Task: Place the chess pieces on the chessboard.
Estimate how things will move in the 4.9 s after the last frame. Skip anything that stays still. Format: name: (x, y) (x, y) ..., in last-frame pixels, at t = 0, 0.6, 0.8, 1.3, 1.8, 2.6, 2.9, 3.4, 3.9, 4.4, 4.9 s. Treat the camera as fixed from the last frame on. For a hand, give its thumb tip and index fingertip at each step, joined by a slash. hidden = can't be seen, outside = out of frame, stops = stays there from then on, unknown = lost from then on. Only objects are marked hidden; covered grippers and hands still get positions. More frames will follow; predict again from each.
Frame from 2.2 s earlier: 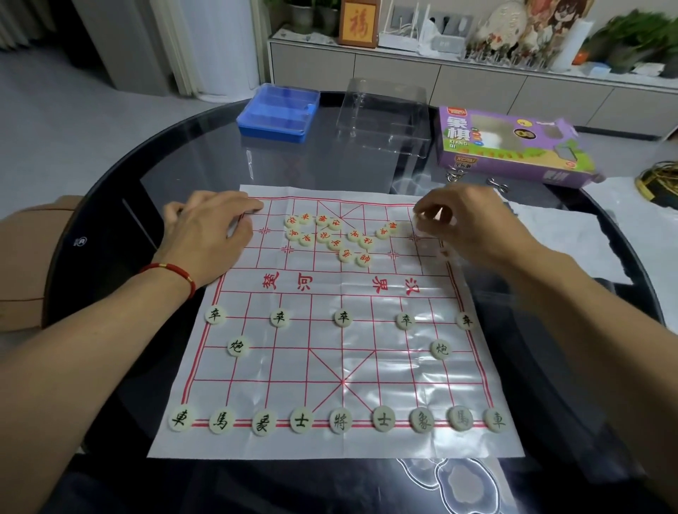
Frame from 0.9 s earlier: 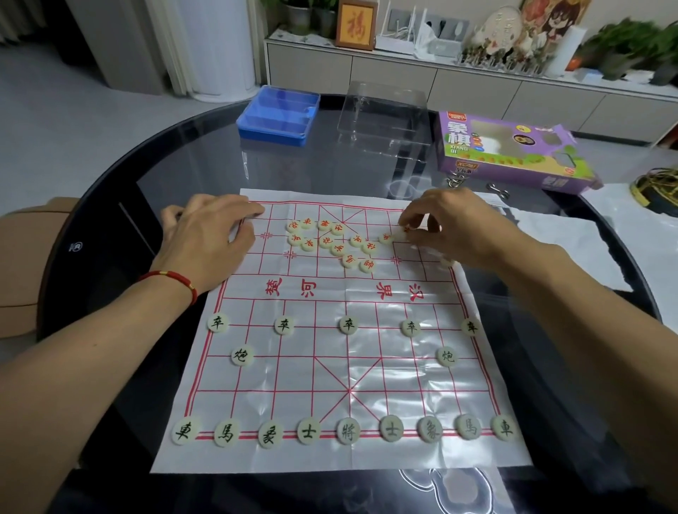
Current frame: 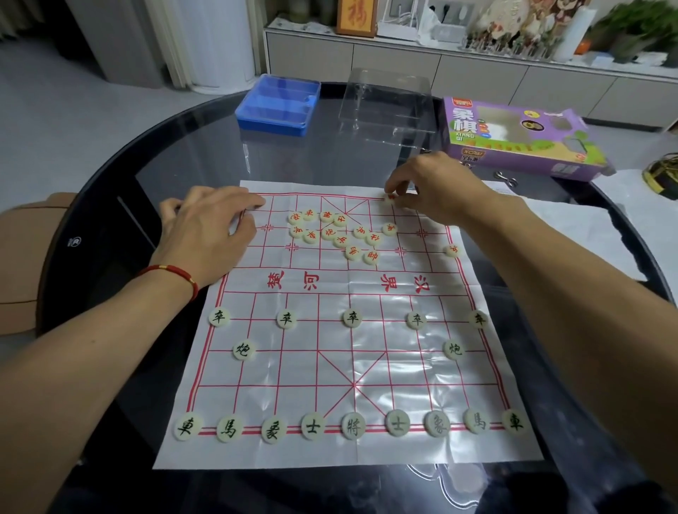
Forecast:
round chess piece, red soldier: (390, 229) (387, 227) (396, 227) (399, 246) stops
round chess piece, red general: (371, 256) (371, 256) (371, 256) (371, 256) (372, 254) (341, 197) stops
right hand: (396, 200)/(385, 185) (386, 234)/(377, 214) (402, 233)/(390, 215) (404, 250)/(390, 230) (380, 260)/(367, 241) (336, 196)/(339, 189) (350, 172)/(354, 176) (344, 201)/(344, 186) (348, 195)/(340, 183) (380, 235)/(376, 220) (378, 235)/(375, 222)

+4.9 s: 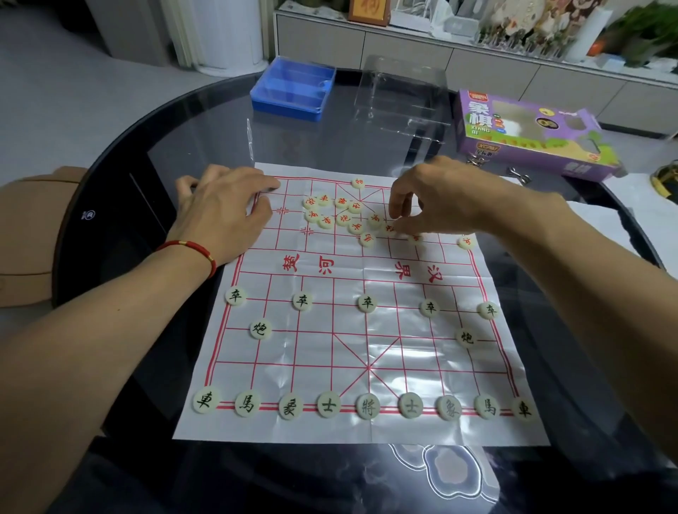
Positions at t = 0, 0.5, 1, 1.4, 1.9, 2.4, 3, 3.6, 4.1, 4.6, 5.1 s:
round chess piece, red advisor: (391, 228) (389, 187) (384, 184) stops
round chess piece, red advisor: (355, 207) (355, 207) (355, 207) (355, 207) (351, 177) (337, 180) stops
round chess piece, red elephant: (342, 202) (342, 202) (342, 202) (342, 202) (342, 202) (342, 202) (342, 202) (334, 184) (312, 179) stops
right hand: (393, 224)/(389, 211) (389, 184)/(384, 171) (384, 186)/(379, 172) (372, 184)/(370, 170) (344, 180)/(349, 165) (341, 163)/(339, 159) (338, 176)/(336, 162) (332, 184)/(333, 171) (322, 162)/(321, 156) (315, 181)/(309, 169) (323, 170)/(314, 159)

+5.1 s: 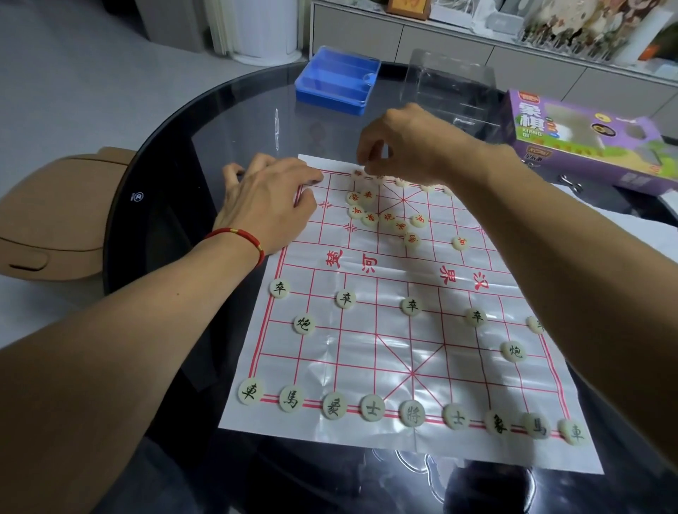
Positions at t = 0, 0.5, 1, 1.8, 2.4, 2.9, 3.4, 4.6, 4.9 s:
round chess piece, red chariot: (368, 196) (390, 190) (503, 205) (326, 162) (502, 197) (499, 195) (498, 197) hidden hidden
left hand: (309, 184)/(318, 170) (309, 185)/(317, 171) (305, 173)/(315, 168) (292, 173)/(297, 153) (300, 178)/(305, 169) stops
right hand: (368, 166)/(359, 153) (394, 192)/(385, 179) (508, 213)/(499, 193) (329, 165)/(324, 152) (503, 196)/(508, 191) (509, 191)/(500, 180) (503, 195)/(503, 188) (451, 199)/(442, 188) (420, 223)/(407, 206)

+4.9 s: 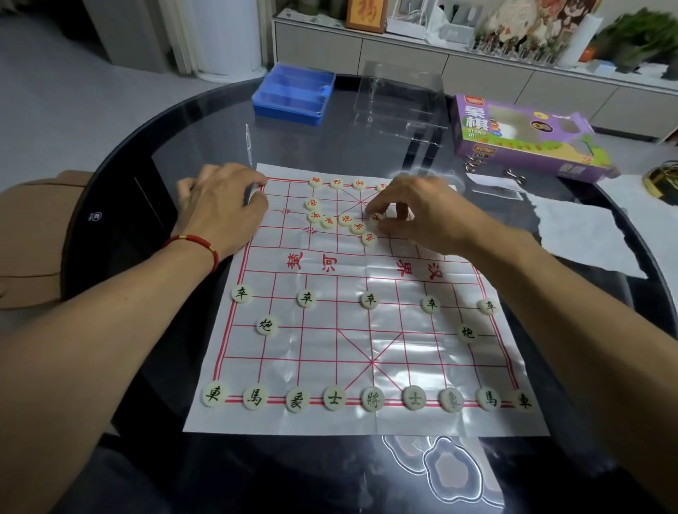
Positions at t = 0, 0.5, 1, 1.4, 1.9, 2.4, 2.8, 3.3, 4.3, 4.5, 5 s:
round chess piece, red soldier: (376, 217) (384, 221) (362, 229) stops
round chess piece, red horse: (369, 238) (369, 238) (369, 238) (369, 238) (369, 238) (342, 238) (381, 203) (292, 171) (289, 179) stops
round chess piece, red cannon: (312, 205) (312, 205) (312, 205) (312, 205) (312, 205) (312, 205) (312, 205) (312, 205) (308, 202) (311, 195) (435, 211)
right hand: (377, 222)/(364, 207) (382, 227)/(373, 209) (356, 229)/(356, 214) (367, 234)/(359, 215) (357, 232)/(350, 211) (344, 245)/(336, 224) (383, 205)/(376, 192) (299, 172)/(291, 162) (299, 201)/(306, 189) (305, 190)/(307, 181) (437, 210)/(439, 201)

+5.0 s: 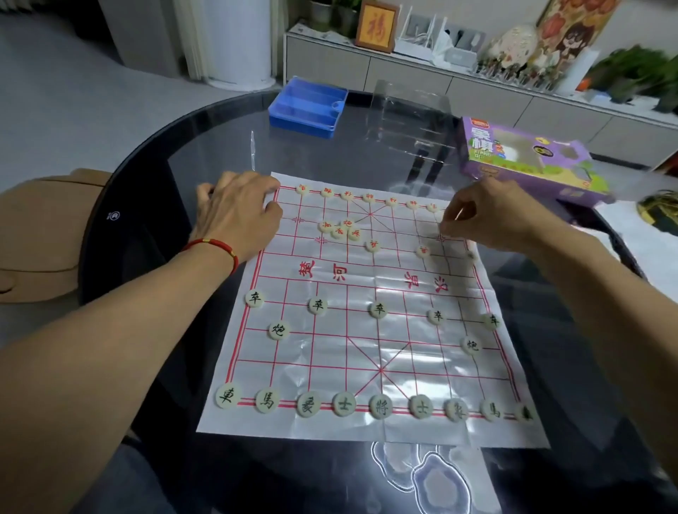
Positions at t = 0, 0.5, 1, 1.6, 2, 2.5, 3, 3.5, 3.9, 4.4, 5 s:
round chess piece, red soldier: (338, 232) (338, 232) (338, 232) (338, 232) (338, 232) (320, 234) (321, 238) stops
round chess piece, red soldier: (325, 226) (325, 226) (325, 226) (325, 226) (325, 226) (325, 226) (325, 226) (325, 226) (325, 226) (283, 221) (270, 232)
left hand: (272, 197)/(277, 189) (272, 197)/(277, 187) (272, 198)/(276, 185) (272, 197)/(277, 187) (271, 195)/(274, 183) (270, 196)/(274, 186) (271, 196)/(274, 184) (271, 195)/(274, 184) (272, 195)/(274, 184) (239, 184)/(256, 175) (255, 202)/(267, 188)
right hand: (444, 225)/(445, 217) (449, 237)/(436, 224) (447, 239)/(438, 225) (424, 220)/(417, 204) (348, 234)/(353, 215) (328, 237)/(306, 220) (321, 239)/(318, 227) (323, 239)/(321, 228) (332, 218)/(324, 205) (280, 220)/(277, 209) (272, 228)/(264, 221)

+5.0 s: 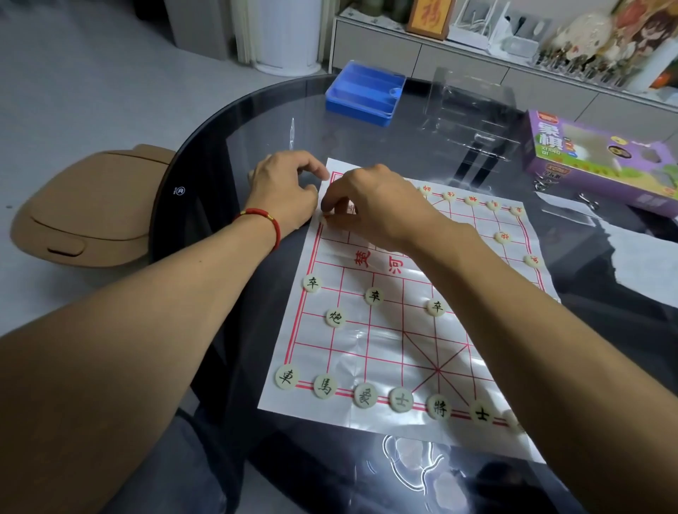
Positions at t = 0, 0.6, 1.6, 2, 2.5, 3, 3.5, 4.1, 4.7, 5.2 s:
round chess piece, red chariot: (400, 224) (400, 224) (357, 175) (337, 173) stops
round chess piece, red cannon: (404, 214) (404, 214) (404, 214) (404, 214) (404, 214) (384, 206) (353, 206) stops
left hand: (313, 187)/(325, 173) (322, 174)/(325, 176) (320, 177)/(328, 178) (317, 172)/(328, 177) (325, 171)/(325, 184) (326, 171)/(325, 184) (322, 170)/(327, 177) (324, 171)/(324, 178) (325, 178)/(328, 177) (333, 187)/(332, 178)
right hand: (329, 215)/(321, 207) (418, 196)/(407, 186) (354, 172)/(356, 160) (333, 175)/(338, 162) (402, 171)/(393, 166) (384, 206)/(377, 195) (357, 180)/(360, 179) (357, 205)/(352, 193) (467, 191)/(460, 188) (555, 260)/(544, 235)

